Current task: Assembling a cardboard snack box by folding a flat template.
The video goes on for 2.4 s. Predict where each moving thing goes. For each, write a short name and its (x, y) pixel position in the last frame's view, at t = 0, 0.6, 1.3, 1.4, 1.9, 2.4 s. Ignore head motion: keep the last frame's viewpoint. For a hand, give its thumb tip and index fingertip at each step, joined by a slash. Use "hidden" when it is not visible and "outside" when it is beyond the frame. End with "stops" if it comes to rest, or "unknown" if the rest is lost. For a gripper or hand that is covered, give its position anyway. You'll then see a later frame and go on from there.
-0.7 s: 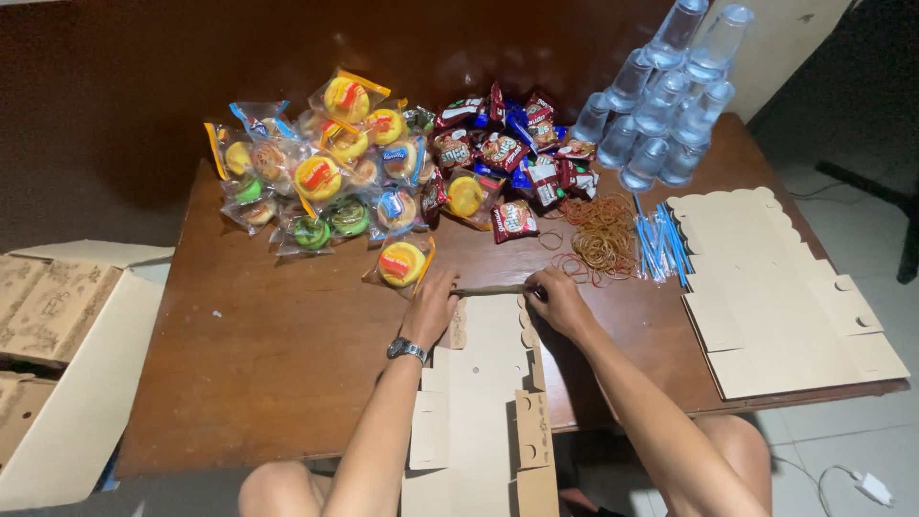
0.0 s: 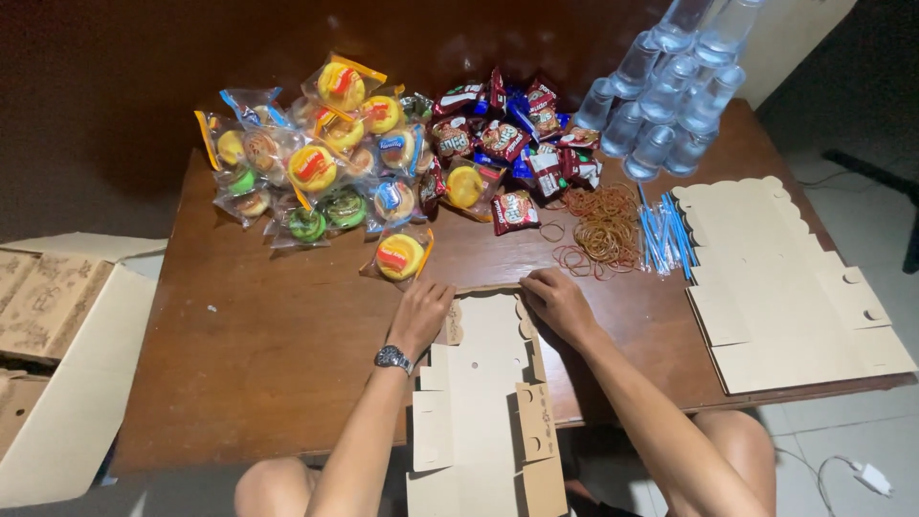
left hand: (447, 300)/(451, 295) (445, 313)/(446, 310) (444, 318)/(448, 312) (447, 314)/(454, 302) (460, 320)/(465, 296) (456, 319)/(451, 298)
right hand: (529, 291)/(521, 283) (531, 305)/(520, 299) (526, 308)/(496, 283) (519, 306)/(488, 283) (506, 311)/(475, 292) (521, 306)/(514, 298)

